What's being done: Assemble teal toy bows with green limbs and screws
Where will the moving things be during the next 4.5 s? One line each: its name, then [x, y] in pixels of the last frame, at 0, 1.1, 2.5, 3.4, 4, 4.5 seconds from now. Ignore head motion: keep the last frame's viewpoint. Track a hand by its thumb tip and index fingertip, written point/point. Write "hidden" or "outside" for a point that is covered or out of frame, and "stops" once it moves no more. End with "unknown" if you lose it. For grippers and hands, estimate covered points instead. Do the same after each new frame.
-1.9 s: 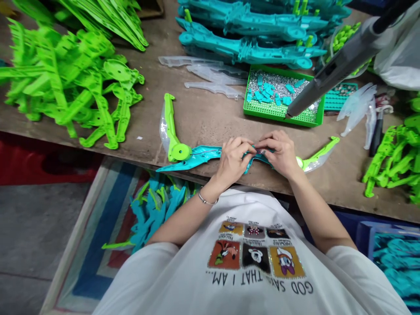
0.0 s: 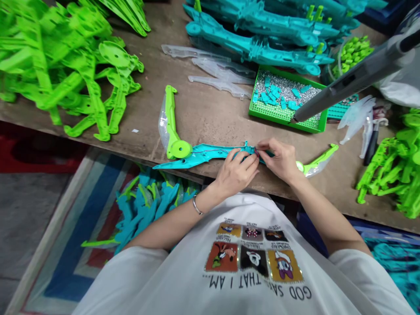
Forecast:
teal toy bow body with green limbs: [244, 154] [247, 154] [248, 153] [248, 154] [250, 152] [253, 150]
left hand: [255, 170]/[261, 160] [257, 171]/[262, 161] [258, 176]/[262, 167] [248, 172]/[252, 156] [256, 172]/[266, 158] [259, 170]/[269, 157]
right hand: [261, 150]/[258, 149] [255, 147]/[257, 147] [264, 165]/[258, 157] [266, 165]/[258, 156] [302, 162]/[298, 150] [286, 166]/[282, 166]

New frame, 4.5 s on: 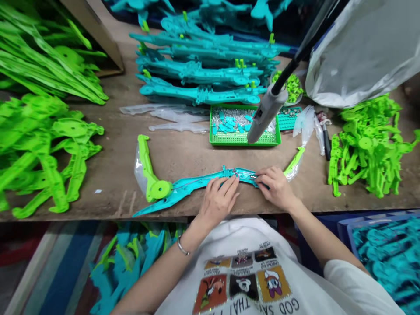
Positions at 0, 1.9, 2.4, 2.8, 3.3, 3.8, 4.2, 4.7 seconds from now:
teal toy bow body with green limbs: [225, 176] [221, 185] [228, 177] [226, 178] [226, 178] [231, 179] [227, 181] [225, 186]
teal bow cover shell: hidden [206, 192] [281, 165] [253, 165] [241, 158] [240, 171] [234, 177] [227, 183]
left hand: [236, 192]/[241, 178] [240, 195]/[243, 184] [237, 192]/[244, 179] [238, 193]/[243, 180] [238, 194]/[244, 179] [239, 195]/[244, 183] [235, 198]/[244, 187] [155, 211]/[151, 199]
right hand: [259, 182]/[256, 183] [236, 188]/[222, 168] [290, 178]/[286, 168] [266, 174]/[260, 157] [250, 171]/[244, 157] [242, 179]/[234, 162] [240, 184]/[231, 167] [241, 186]/[230, 162]

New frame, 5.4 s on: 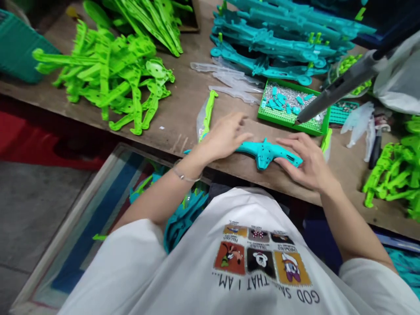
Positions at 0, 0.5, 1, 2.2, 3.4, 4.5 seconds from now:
teal toy bow body with green limbs: [264, 155] [264, 152] [266, 152] [264, 150] [282, 146] [265, 144]
teal bow cover shell: [264, 153] [265, 152] [266, 152] [264, 150] [282, 146] [265, 143]
left hand: [249, 136]/[246, 118] [271, 156]/[268, 143] [293, 150]/[282, 146] [319, 157]/[291, 157] [324, 168]/[312, 142] [308, 166]/[311, 142]
right hand: [276, 161]/[274, 144] [267, 162]/[263, 163] [264, 157]/[259, 161] [321, 173]/[309, 171] [324, 173]/[324, 158] [309, 183]/[299, 190]

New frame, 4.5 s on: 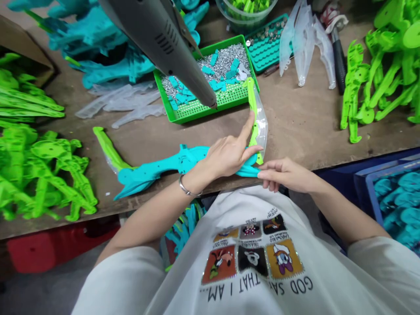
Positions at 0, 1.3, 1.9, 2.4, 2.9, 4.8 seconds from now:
teal toy bow body with green limbs: [186, 161] [179, 164] [182, 156] [178, 153] [181, 150] [178, 154]
teal bow cover shell: [186, 160] [178, 163] [181, 155] [178, 152] [181, 150] [177, 153]
grey electric screwdriver: [164, 42] [164, 42] [164, 42] [171, 10] [237, 19] [300, 153]
left hand: [258, 146]/[248, 114] [235, 172]/[240, 167] [235, 173]/[237, 165] [232, 167]/[234, 160] [234, 165]/[233, 159] [231, 165]/[231, 159]
right hand: [259, 172]/[262, 178] [247, 175]/[259, 184] [226, 151]/[235, 146] [179, 80]/[183, 49] [198, 35]/[210, 37] [231, 187]/[239, 174]

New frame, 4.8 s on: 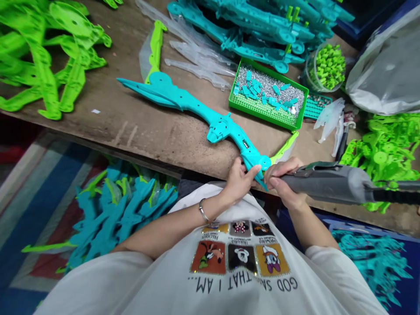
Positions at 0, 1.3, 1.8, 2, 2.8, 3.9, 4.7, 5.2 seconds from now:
teal toy bow body with green limbs: [220, 128] [231, 131] [250, 147] [253, 152] [265, 164] [264, 160] [263, 145] [264, 143]
teal bow cover shell: [220, 127] [231, 130] [250, 146] [253, 151] [265, 164] [263, 160] [263, 144] [264, 143]
grey electric screwdriver: [322, 183] [317, 97] stops
left hand: [265, 164]/[253, 159] [153, 87]/[145, 92] [180, 145]/[177, 148] [173, 149]/[182, 148] [190, 159]/[200, 158] [198, 169]/[181, 121] [191, 141]/[200, 146] [191, 136]/[198, 142]
right hand: [268, 180]/[274, 174] [252, 161]/[245, 146] [212, 127]/[217, 131] [202, 128]/[217, 139] [209, 146]/[221, 158] [204, 145]/[218, 159] [206, 119]/[219, 136] [286, 108]/[336, 92]

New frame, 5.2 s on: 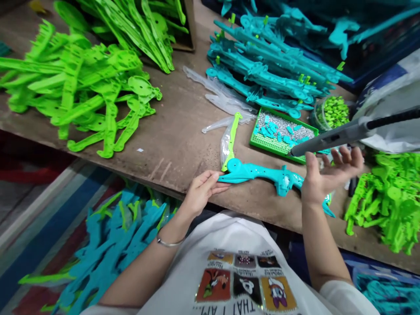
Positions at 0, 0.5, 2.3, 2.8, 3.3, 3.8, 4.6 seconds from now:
teal toy bow body with green limbs: [283, 179] [284, 178] [275, 181] [276, 180] [272, 182] stops
teal bow cover shell: [283, 179] [284, 178] [275, 181] [276, 180] [272, 182] stops
grey electric screwdriver: [331, 138] [332, 132] [269, 162] [337, 137] [325, 145] [339, 156] [359, 159]
left hand: [221, 174]/[223, 176] [221, 173]/[223, 175] [220, 173]/[224, 179] [212, 174]/[213, 176] [203, 168]/[197, 166] unknown
right hand: [308, 155]/[352, 147] [307, 121]/[305, 119] [211, 176]/[217, 179] [288, 147]/[294, 135] [303, 151]/[308, 136] [319, 161]/[324, 146] [337, 163]/[336, 155]

